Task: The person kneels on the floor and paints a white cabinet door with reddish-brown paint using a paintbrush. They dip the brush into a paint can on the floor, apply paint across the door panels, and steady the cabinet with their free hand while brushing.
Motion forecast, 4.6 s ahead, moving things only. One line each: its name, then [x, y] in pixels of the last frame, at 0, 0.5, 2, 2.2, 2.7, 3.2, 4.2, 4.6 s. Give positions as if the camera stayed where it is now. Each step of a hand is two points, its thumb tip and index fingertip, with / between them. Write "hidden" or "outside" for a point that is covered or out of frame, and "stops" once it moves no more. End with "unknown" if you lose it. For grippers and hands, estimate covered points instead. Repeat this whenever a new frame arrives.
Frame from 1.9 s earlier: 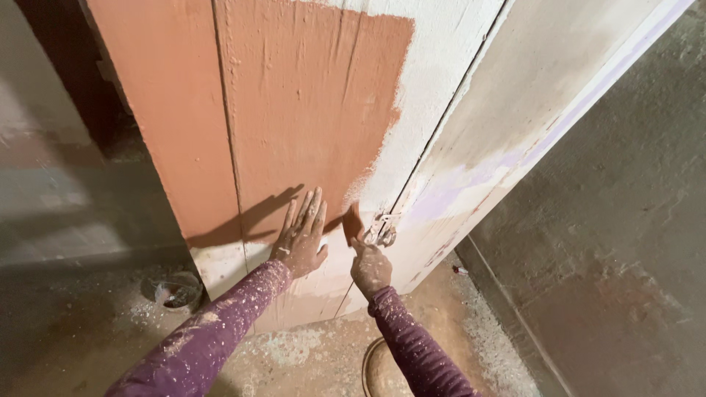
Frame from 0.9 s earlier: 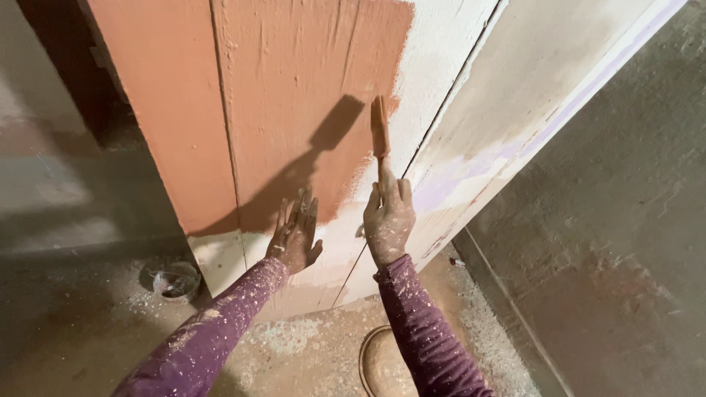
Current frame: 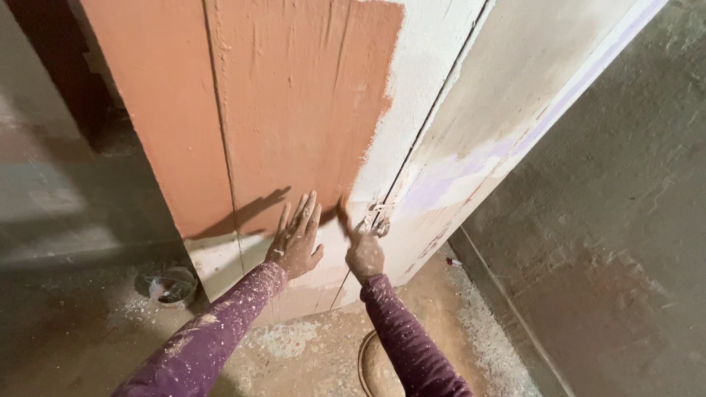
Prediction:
wooden-handled paintbrush: [347, 224] [379, 103] [303, 211] [299, 197] [276, 243] [261, 132] [270, 136] [265, 141]
left hand: [322, 246]/[316, 202] [317, 240]/[310, 199] [277, 215]/[261, 171] [274, 213]/[256, 168] [245, 225]/[218, 185] [233, 219]/[203, 178] [281, 202]/[290, 203] [285, 201]/[285, 206]
right hand: [354, 234]/[353, 229] [376, 159]/[386, 140] [302, 223]/[309, 210] [301, 209]/[304, 195] [267, 237]/[272, 229] [266, 164]/[273, 140] [274, 168]/[279, 149] [284, 151]/[268, 125]

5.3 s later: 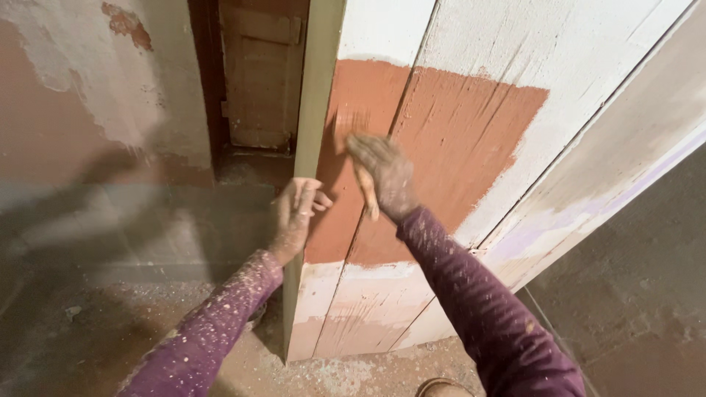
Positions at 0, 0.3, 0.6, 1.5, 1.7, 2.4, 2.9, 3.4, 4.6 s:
wooden-handled paintbrush: [357, 154] [356, 180] [359, 140] [369, 171] [372, 120] [362, 121] [363, 120] [360, 139] [403, 151]
left hand: [311, 185]/[320, 187] [299, 179]/[303, 163] [305, 177]/[304, 155] [346, 180]/[333, 117] [335, 178]/[321, 119] [311, 197]/[292, 139] [334, 164]/[318, 98] [329, 165]/[310, 102] [341, 205]/[329, 147]
right hand: [358, 166]/[351, 142] [350, 180]/[343, 159] [355, 150]/[353, 126] [363, 161]/[356, 153] [369, 124]/[365, 99] [361, 130]/[357, 99] [360, 128]/[356, 101] [355, 136]/[351, 113] [409, 158]/[395, 137]

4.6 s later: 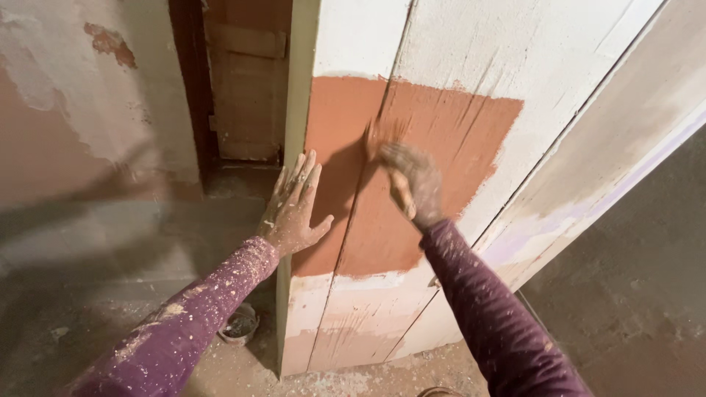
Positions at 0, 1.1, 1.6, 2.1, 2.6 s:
wooden-handled paintbrush: [390, 162] [481, 169] [413, 261] [450, 203] [446, 218]
left hand: [330, 217]/[317, 161] [357, 250]/[351, 197] [374, 262]/[371, 211] [386, 268]/[382, 216] [384, 273]/[379, 223]
right hand: [397, 169]/[382, 149] [474, 164]/[472, 157] [423, 257]/[413, 256] [454, 202]/[443, 192] [436, 213]/[436, 203]

